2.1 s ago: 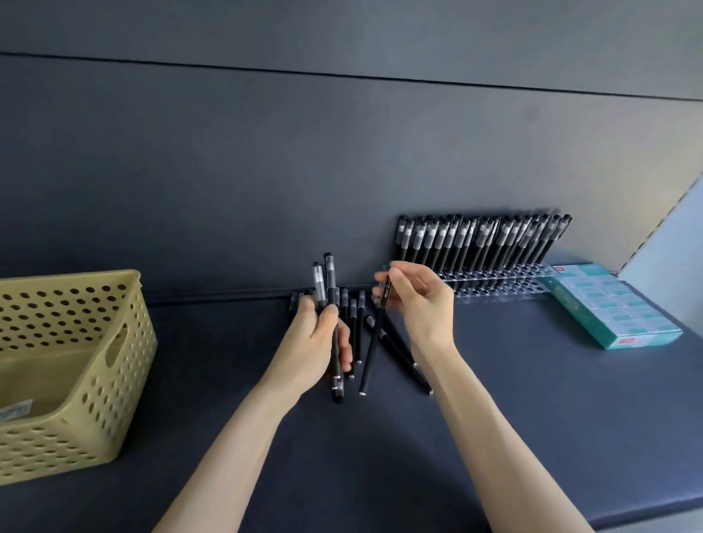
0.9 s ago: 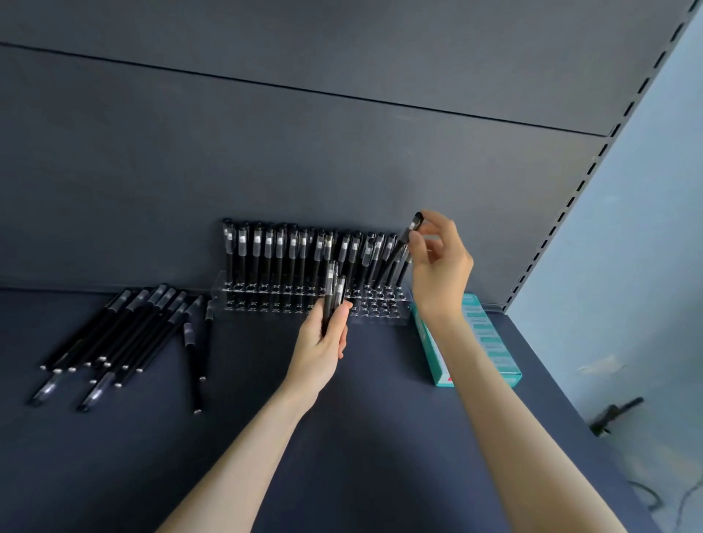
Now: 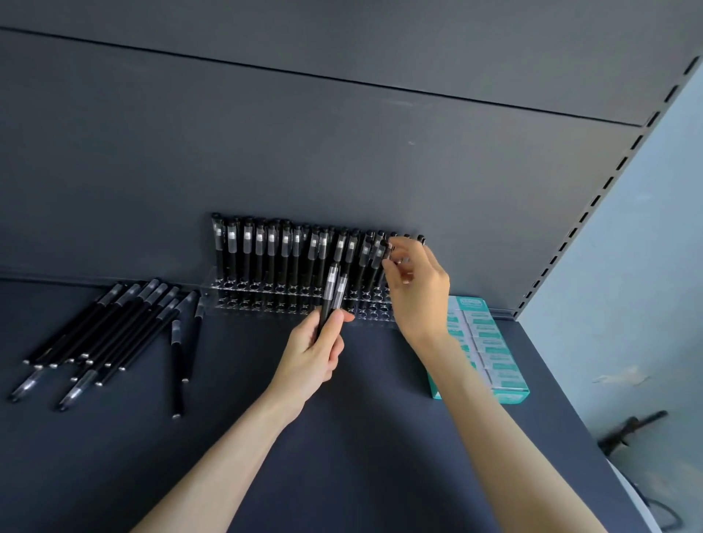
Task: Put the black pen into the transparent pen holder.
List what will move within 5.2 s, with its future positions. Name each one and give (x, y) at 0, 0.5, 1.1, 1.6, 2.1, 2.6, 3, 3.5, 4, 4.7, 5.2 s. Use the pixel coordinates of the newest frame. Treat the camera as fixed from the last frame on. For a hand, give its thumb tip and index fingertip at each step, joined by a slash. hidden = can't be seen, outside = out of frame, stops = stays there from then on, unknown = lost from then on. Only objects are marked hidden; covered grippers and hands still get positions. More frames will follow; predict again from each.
black pen: (335, 308) (364, 306) (387, 280) (392, 260) (386, 279) hidden hidden hidden hidden hidden hidden
black pen: (325, 308) (338, 318) (325, 313) (332, 310) (337, 309) (364, 313) (380, 307) (417, 255) (402, 274) hidden hidden
left hand: (340, 310)/(353, 320) (357, 324)/(364, 334) (346, 314)/(349, 323) (338, 311)/(345, 328) (337, 319)/(346, 317) (360, 335)/(361, 320) (361, 335)/(369, 332) (340, 324)/(337, 298) (339, 326)/(338, 298) (297, 321)/(295, 308) (97, 336)/(99, 321)
right hand: (390, 258)/(390, 241) (372, 284)/(377, 263) (402, 261)/(418, 234) (403, 242)/(412, 217) (396, 264)/(397, 241) (375, 290)/(384, 270) (388, 278)/(401, 250) (423, 241)/(439, 213) (412, 256)/(413, 230) (371, 287)/(369, 278) (170, 323)/(173, 318)

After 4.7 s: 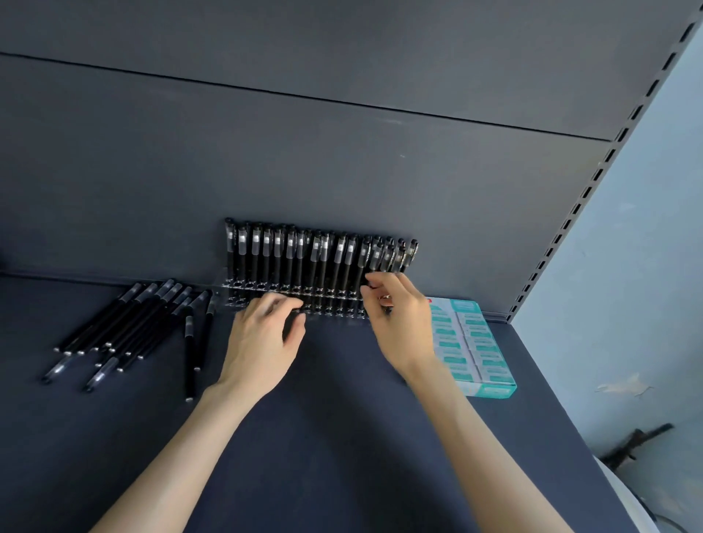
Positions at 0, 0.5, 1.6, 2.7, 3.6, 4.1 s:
black pen: hidden hidden (161, 322) (200, 310) (419, 262) (419, 261)
black pen: hidden hidden (108, 302) (173, 320) (352, 319) (355, 311)
black pen: hidden hidden hidden (159, 321) (346, 324) (351, 321)
black pen: hidden hidden hidden (161, 307) (342, 311) (346, 309)
left hand: (298, 317)/(297, 305) (119, 327)/(121, 314) (102, 297)/(105, 293) (192, 318)/(188, 326) (359, 304)/(368, 319) (363, 304)/(372, 316)
right hand: (367, 285)/(364, 277) (184, 315)/(187, 312) (136, 296)/(177, 291) (216, 252)/(236, 261) (433, 247)/(443, 230) (430, 248)/(437, 231)

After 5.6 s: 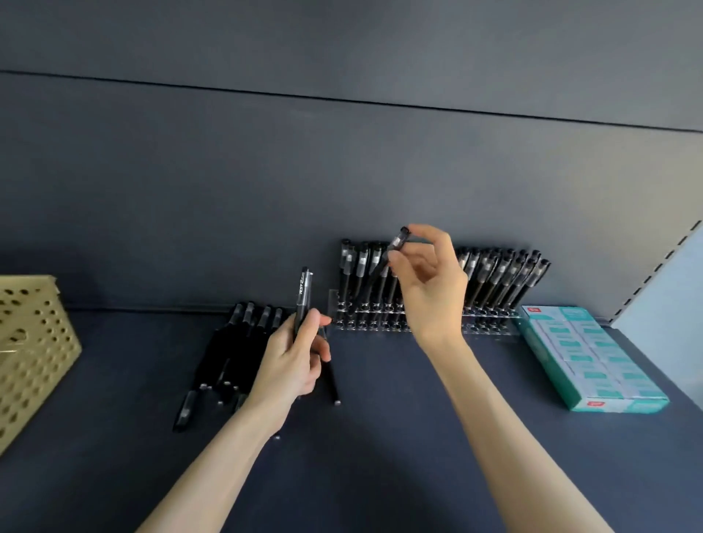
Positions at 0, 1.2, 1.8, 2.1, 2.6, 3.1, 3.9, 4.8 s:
black pen: (380, 267) (343, 290) stops
black pen: (302, 327) (331, 329) (361, 310) (332, 340) (383, 308) (386, 261) (357, 292) (357, 292)
black pen: (300, 316) (321, 327) (294, 323) (279, 303) (314, 333) (299, 324) (312, 323) (364, 313)
left hand: (315, 310)/(330, 321) (341, 331)/(356, 333) (330, 327)/(331, 327) (326, 308)/(322, 314) (346, 348)/(340, 367) (305, 319)/(315, 336) (314, 322)/(331, 329) (339, 335)/(349, 330)
right hand: (392, 251)/(403, 229) (337, 295)/(342, 281) (377, 297)/(386, 280) (336, 360)/(337, 347) (369, 322)/(374, 320) (397, 249)/(413, 225) (363, 275)/(364, 256) (380, 287)/(393, 263)

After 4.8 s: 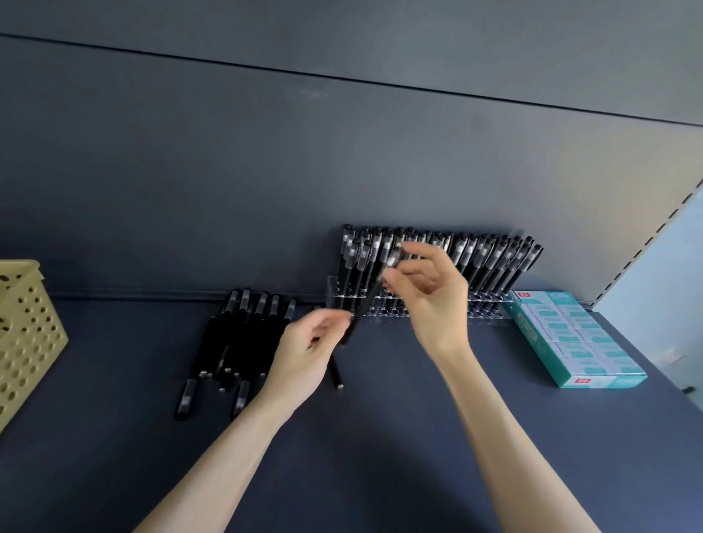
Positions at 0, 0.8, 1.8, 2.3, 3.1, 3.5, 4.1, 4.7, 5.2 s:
black pen: (370, 297) (374, 272) hidden hidden hidden hidden hidden hidden hidden
black pen: hidden hidden hidden (274, 336) (269, 320) (287, 308) (436, 290) (396, 263) (388, 278)
black pen: hidden hidden hidden (223, 330) (218, 312) (254, 293) (379, 314) (361, 302) (362, 303)
black pen: hidden hidden hidden (215, 332) (207, 314) (242, 297) (370, 317) (352, 308) (354, 309)
left hand: (343, 319)/(353, 315) (341, 293)/(332, 278) (257, 324)/(249, 311) (237, 331)/(213, 313) (215, 307)/(208, 301) (257, 301)/(258, 306) (386, 316)/(395, 329) (365, 308)/(378, 320) (367, 308)/(380, 323)
right hand: (385, 270)/(399, 247) (382, 252)/(386, 232) (330, 303)/(329, 294) (259, 320)/(284, 304) (266, 302)/(270, 295) (295, 291)/(310, 258) (444, 266)/(463, 231) (400, 247)/(408, 218) (391, 257)/(390, 234)

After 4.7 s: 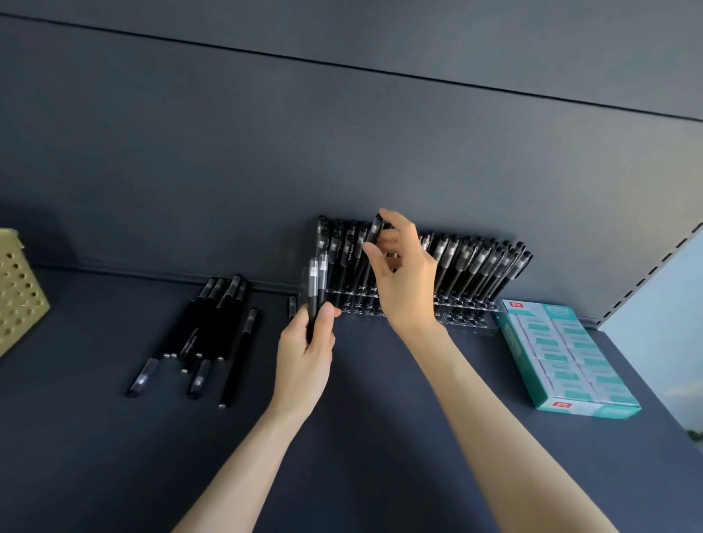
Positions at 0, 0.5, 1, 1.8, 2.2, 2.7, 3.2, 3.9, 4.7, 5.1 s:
black pen: (364, 259) (356, 274) hidden hidden hidden hidden hidden hidden hidden hidden
black pen: (322, 297) (323, 297) (350, 307) (400, 253) (376, 266) (370, 277) hidden hidden hidden hidden
black pen: (312, 301) (314, 302) (339, 312) (326, 312) (328, 308) (330, 308) (366, 312) (412, 255) (387, 277) hidden
left hand: (324, 302)/(339, 316) (326, 302)/(340, 320) (355, 317)/(363, 331) (338, 309)/(351, 319) (331, 305)/(349, 319) (335, 307)/(353, 320) (363, 322)/(376, 327) (341, 296)/(298, 264) (332, 288)/(301, 270) (321, 293)/(301, 276)
right hand: (369, 242)/(379, 212) (362, 252)/(362, 228) (358, 275)/(365, 259) (412, 233)/(430, 208) (384, 245)/(391, 218) (377, 258)/(380, 237) (373, 285)/(381, 268) (419, 230)/(432, 205) (390, 260)/(392, 238) (389, 271)/(396, 245)

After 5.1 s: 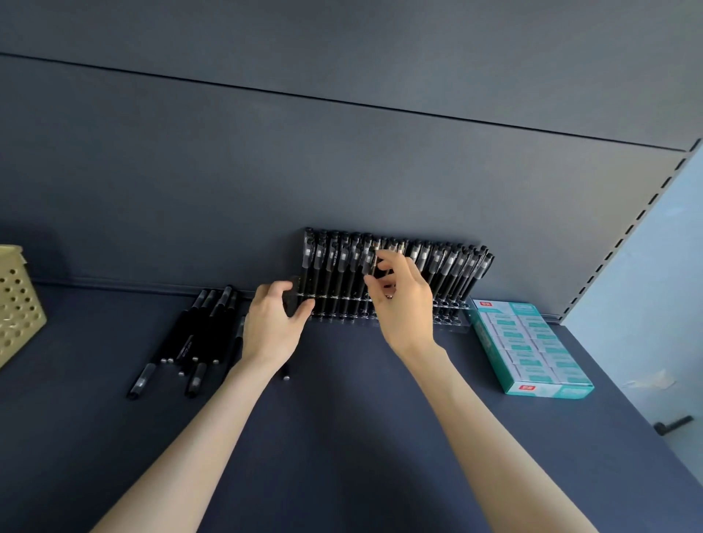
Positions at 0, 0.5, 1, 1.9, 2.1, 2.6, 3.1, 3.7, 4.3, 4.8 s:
black pen: hidden (228, 361) (232, 360) (233, 354) (232, 355) (228, 338) (365, 342) (399, 258) (382, 279) hidden
black pen: (155, 357) (147, 355) (139, 353) (145, 355) (144, 356) (150, 337) (333, 366) (352, 310) (348, 308) (366, 315)
black pen: hidden hidden hidden (173, 320) (169, 325) (175, 299) (339, 337) (343, 300) (338, 297) (359, 303)
left hand: (309, 297)/(289, 283) (200, 323)/(181, 312) (184, 331)/(176, 313) (170, 317)/(163, 327) (183, 329)/(153, 336) (182, 304)/(181, 320) (365, 343)/(355, 355) (353, 311)/(361, 324) (349, 305)/(364, 319) (369, 316)/(384, 324)
right hand: (369, 274)/(374, 251) (264, 317)/(265, 313) (221, 324)/(242, 307) (233, 311)/(238, 311) (231, 313)/(236, 313) (240, 292)/(239, 281) (378, 299)/(383, 276) (408, 240)/(413, 215) (385, 256)/(387, 240) (376, 278)/(383, 267)

